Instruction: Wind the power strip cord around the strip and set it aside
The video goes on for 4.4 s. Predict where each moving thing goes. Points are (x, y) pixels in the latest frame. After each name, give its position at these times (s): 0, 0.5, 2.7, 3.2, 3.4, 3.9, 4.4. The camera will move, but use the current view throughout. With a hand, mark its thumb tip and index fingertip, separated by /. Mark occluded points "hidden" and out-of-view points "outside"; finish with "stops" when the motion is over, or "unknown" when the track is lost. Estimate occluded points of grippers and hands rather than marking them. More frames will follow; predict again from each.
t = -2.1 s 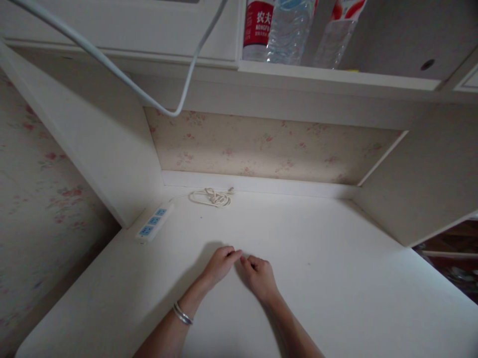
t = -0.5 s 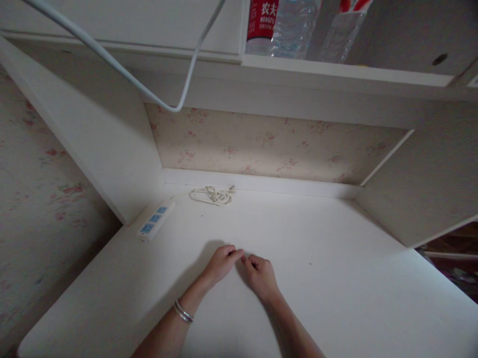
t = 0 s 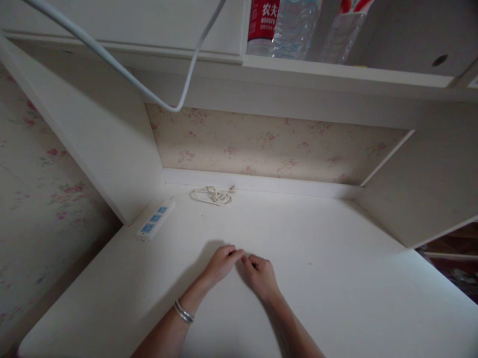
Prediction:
white power strip with cord: (212, 195) (212, 195) hidden (210, 205) (218, 218) (232, 234) (231, 233)
left hand: (243, 251)/(233, 260) (244, 251)/(233, 260) (237, 247)/(227, 258) (234, 243)/(226, 254) (219, 232)/(217, 244) (216, 232)/(208, 223) (220, 232)/(211, 222)

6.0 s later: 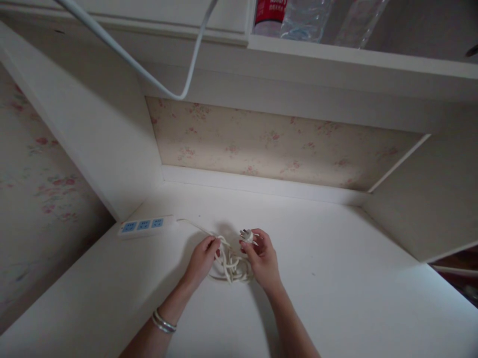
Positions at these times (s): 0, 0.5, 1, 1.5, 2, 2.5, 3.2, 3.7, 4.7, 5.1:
white power strip with cord: (227, 259) (226, 255) (223, 255) (225, 254) (224, 252) (224, 252) (225, 253) (224, 254) (222, 250) (224, 247)
left hand: (221, 240)/(221, 248) (218, 238)/(220, 242) (218, 243)/(218, 235) (219, 242)/(221, 242) (220, 243)/(218, 229) (221, 243)/(220, 229) (221, 255)/(222, 229) (218, 241)/(215, 231) (216, 240)/(215, 225) (211, 239)/(208, 222)
right hand: (244, 243)/(251, 233) (239, 251)/(238, 237) (240, 250)/(239, 233) (243, 246)/(240, 232) (237, 254)/(233, 240) (238, 253)/(231, 252) (242, 260)/(230, 249) (239, 257)/(232, 253) (225, 273)/(228, 269) (240, 246)/(239, 259)

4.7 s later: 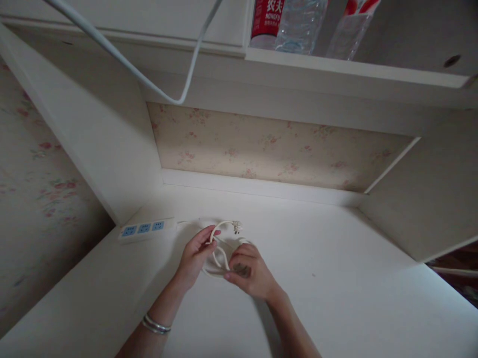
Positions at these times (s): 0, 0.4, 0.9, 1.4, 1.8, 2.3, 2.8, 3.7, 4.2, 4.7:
white power strip with cord: (223, 252) (225, 248) (226, 247) (224, 245) (225, 245) (222, 248) (223, 247) (224, 250) (227, 249) (235, 250)
left hand: (217, 241)/(215, 227) (212, 240)/(209, 223) (208, 240)/(209, 232) (208, 235)/(210, 228) (211, 236)/(213, 232) (209, 233)/(214, 231) (209, 234)/(213, 229) (214, 237)/(214, 236) stops
right hand: (226, 274)/(229, 270) (240, 247)/(240, 260) (245, 241)/(239, 248) (243, 242)/(238, 252) (244, 242)/(239, 251) (239, 248)/(237, 258) (240, 247)/(237, 257) (240, 246)/(237, 260) (236, 259)/(232, 261) (267, 232)/(261, 237)

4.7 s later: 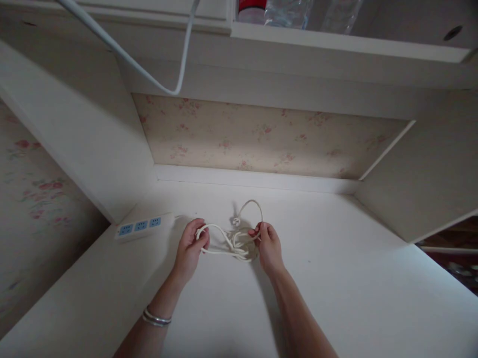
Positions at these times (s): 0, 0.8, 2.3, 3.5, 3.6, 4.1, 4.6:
white power strip with cord: (232, 242) (237, 240) (228, 228) (227, 229) (226, 229) (225, 232) (231, 238)
left hand: (208, 233)/(204, 222) (201, 241)/(209, 238) (223, 227)/(224, 228) (220, 229)/(220, 230) (220, 230)/(219, 229) (225, 232)/(209, 217) (227, 235)/(225, 230)
right hand: (264, 223)/(258, 228) (277, 221)/(272, 226) (266, 224)/(261, 224) (281, 221)/(280, 223) (275, 221)/(274, 223) (245, 229)/(244, 226) (268, 221)/(263, 222)

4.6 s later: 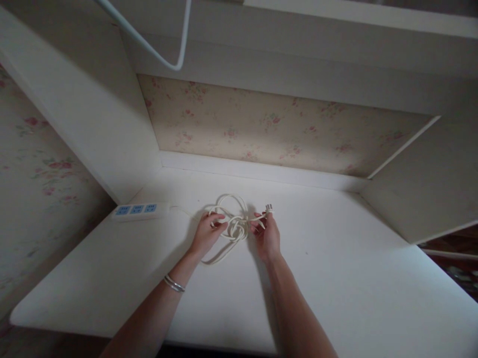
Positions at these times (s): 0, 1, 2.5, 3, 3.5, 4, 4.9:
left hand: (228, 223)/(226, 218) (224, 218)/(226, 220) (231, 229)/(235, 226) (218, 215)/(212, 204) (222, 222)/(224, 210) (224, 225)/(228, 218) (238, 252)/(239, 239)
right hand: (269, 212)/(264, 213) (240, 229)/(235, 221) (240, 224)/(241, 219) (244, 221)/(245, 221) (229, 201)/(224, 208) (261, 165)/(259, 168) (290, 218)/(288, 218)

